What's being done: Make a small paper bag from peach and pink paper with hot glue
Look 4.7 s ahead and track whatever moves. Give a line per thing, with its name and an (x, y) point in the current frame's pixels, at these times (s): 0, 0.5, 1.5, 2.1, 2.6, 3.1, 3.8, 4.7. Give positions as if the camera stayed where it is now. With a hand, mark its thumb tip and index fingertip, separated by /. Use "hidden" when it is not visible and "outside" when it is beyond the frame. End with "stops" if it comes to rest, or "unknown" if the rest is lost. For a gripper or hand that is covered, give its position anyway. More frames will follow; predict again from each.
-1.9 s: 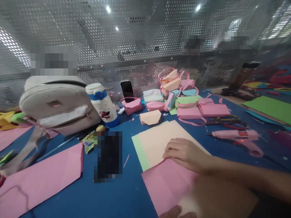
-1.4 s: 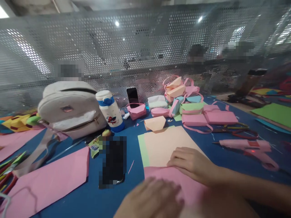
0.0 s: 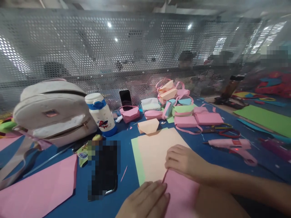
pink paper sheet with folded edge: (181, 193) (168, 195) (167, 195) (169, 192) (165, 195) (163, 192) (162, 195) (161, 193)
left hand: (161, 207)/(169, 194) (147, 176)/(156, 176) (151, 198)/(154, 185) (148, 205)/(155, 185) (141, 180)/(148, 182) (144, 181)/(148, 185) (136, 209)/(141, 202) (134, 217)/(141, 205)
right hand: (168, 165)/(166, 168) (163, 168)/(161, 171) (167, 189)/(162, 171) (194, 168)/(179, 165) (171, 160)/(170, 166) (154, 175)/(152, 178) (156, 176)/(150, 177) (155, 173)/(152, 175)

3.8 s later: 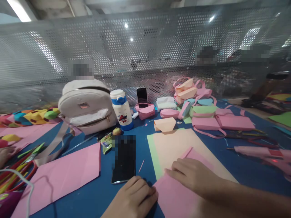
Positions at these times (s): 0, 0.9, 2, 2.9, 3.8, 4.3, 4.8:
pink paper sheet with folded edge: (181, 191) (180, 190) (178, 190) (170, 187) (171, 186) (174, 188) (174, 189)
left hand: (156, 199)/(160, 194) (156, 206)/(160, 197) (169, 178)/(171, 174) (174, 168)/(173, 171) (173, 166)/(172, 173) (184, 166)/(182, 168) (184, 162)/(175, 174)
right hand: (174, 173)/(167, 173) (173, 170)/(169, 171) (181, 173)/(177, 169) (182, 173)/(177, 166) (186, 166)/(183, 165) (189, 165)/(186, 165) (183, 162)/(184, 166)

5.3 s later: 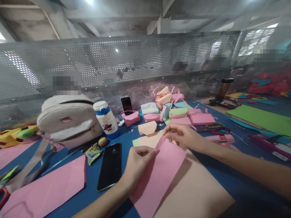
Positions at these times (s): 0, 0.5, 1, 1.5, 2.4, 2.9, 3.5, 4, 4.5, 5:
pink paper sheet with folded edge: (157, 174) (164, 165) (160, 152) (149, 166) (150, 180) (148, 185) (150, 182) (146, 195) (149, 197) (150, 194)
left hand: (160, 150)/(158, 159) (156, 147)/(156, 158) (151, 155)/(150, 162) (132, 167)/(132, 172) (141, 167)/(136, 182) (134, 176)/(129, 193) (133, 178)/(133, 184) (145, 175)/(146, 176) (161, 166)/(150, 179) (160, 163)/(151, 175)
right hand: (164, 134)/(166, 137) (155, 128)/(160, 130) (156, 120)/(161, 122) (162, 129)/(165, 132) (149, 163)/(149, 164) (165, 152)/(167, 154) (165, 159)/(164, 155) (162, 163)/(160, 165) (159, 162)/(158, 166) (161, 142)/(165, 145)

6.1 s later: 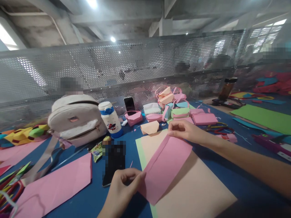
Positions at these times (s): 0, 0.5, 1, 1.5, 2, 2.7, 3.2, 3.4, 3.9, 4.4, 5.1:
pink paper sheet with folded edge: (164, 167) (163, 168) (159, 174) (165, 181) (156, 181) (158, 181) (171, 171) (167, 175) (162, 175) (155, 174) (161, 172)
left hand: (147, 170)/(146, 187) (138, 170)/(139, 187) (135, 164)/(130, 178) (152, 169)/(146, 176) (139, 170)/(131, 183) (154, 167)/(149, 175) (139, 158)/(138, 164) (148, 161)/(148, 160) (150, 164)/(143, 182) (138, 170)/(129, 189) (150, 161)/(153, 163)
right hand: (166, 134)/(173, 136) (168, 133)/(176, 134) (177, 151)/(177, 152) (151, 171)/(152, 171) (173, 152)/(176, 156) (154, 166)/(155, 169) (165, 155)/(171, 159) (162, 158)/(165, 162) (163, 156)/(167, 160) (184, 137)/(184, 140) (160, 161)/(162, 163)

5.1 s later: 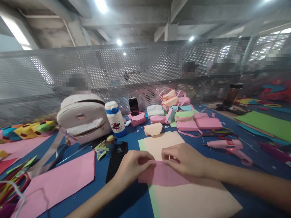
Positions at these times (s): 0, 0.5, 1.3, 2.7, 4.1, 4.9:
pink paper sheet with folded edge: (165, 173) (173, 174) (165, 172) (172, 183) (167, 177) (168, 179)
left hand: (154, 162)/(156, 164) (147, 160)/(148, 167) (164, 149)/(161, 151) (155, 169)/(158, 173) (149, 168)/(154, 168) (150, 168)/(151, 171)
right hand: (164, 162)/(166, 164) (168, 160)/(175, 164) (161, 157)/(159, 156) (166, 163)/(165, 167) (164, 167)/(159, 168) (158, 161)/(160, 165)

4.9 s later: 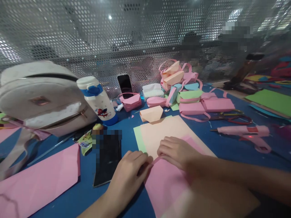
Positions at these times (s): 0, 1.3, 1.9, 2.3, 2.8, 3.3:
pink paper sheet with folded edge: (172, 177) (169, 178) (172, 181) (171, 179) (172, 182) (169, 184)
left hand: (149, 164)/(150, 167) (156, 164)/(161, 160) (161, 164)/(166, 162) (161, 165)/(167, 161) (150, 176)/(163, 165) (176, 154)/(170, 167)
right hand: (159, 155)/(161, 158) (169, 152)/(168, 154) (178, 157)/(175, 157) (200, 154)/(192, 154) (181, 159)/(182, 158) (178, 147)/(177, 151)

